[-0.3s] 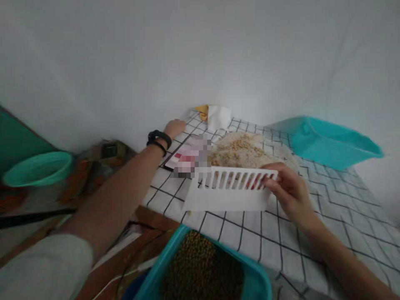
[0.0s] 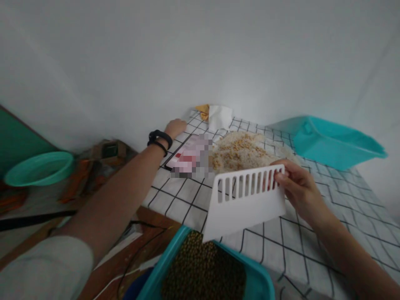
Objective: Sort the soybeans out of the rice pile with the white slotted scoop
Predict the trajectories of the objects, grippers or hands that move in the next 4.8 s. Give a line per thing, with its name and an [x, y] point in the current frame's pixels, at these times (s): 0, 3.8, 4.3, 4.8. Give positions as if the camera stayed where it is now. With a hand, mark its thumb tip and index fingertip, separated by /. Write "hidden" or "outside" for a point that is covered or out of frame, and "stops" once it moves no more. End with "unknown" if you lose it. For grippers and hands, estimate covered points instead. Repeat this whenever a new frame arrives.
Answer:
white slotted scoop: [245, 200] [267, 155] [264, 158] [262, 163]
right hand: [274, 174]/[270, 173] [274, 166]/[274, 160] [270, 171]/[271, 164] [270, 176]/[270, 168]

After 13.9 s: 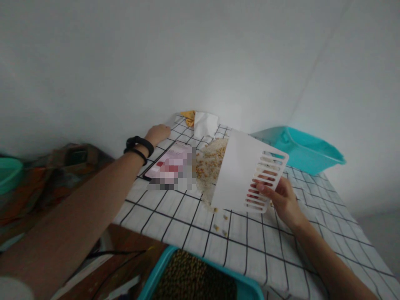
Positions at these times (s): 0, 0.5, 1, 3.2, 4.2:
white slotted scoop: [248, 173] [250, 174] [248, 177] [241, 181] [240, 187]
right hand: [256, 185]/[256, 181] [256, 186]/[257, 183] [255, 187]/[256, 184] [251, 196]/[251, 191] [248, 202]/[249, 197]

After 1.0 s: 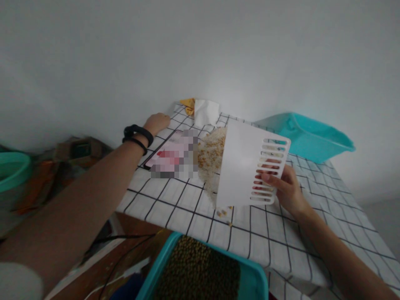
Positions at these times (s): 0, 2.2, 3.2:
white slotted scoop: [251, 165] [244, 169] [243, 175]
left hand: [172, 128]/[168, 126] [167, 121]/[165, 123] [166, 121]/[166, 123]
right hand: [258, 175]/[259, 172] [254, 184]/[254, 179] [251, 190]/[252, 185]

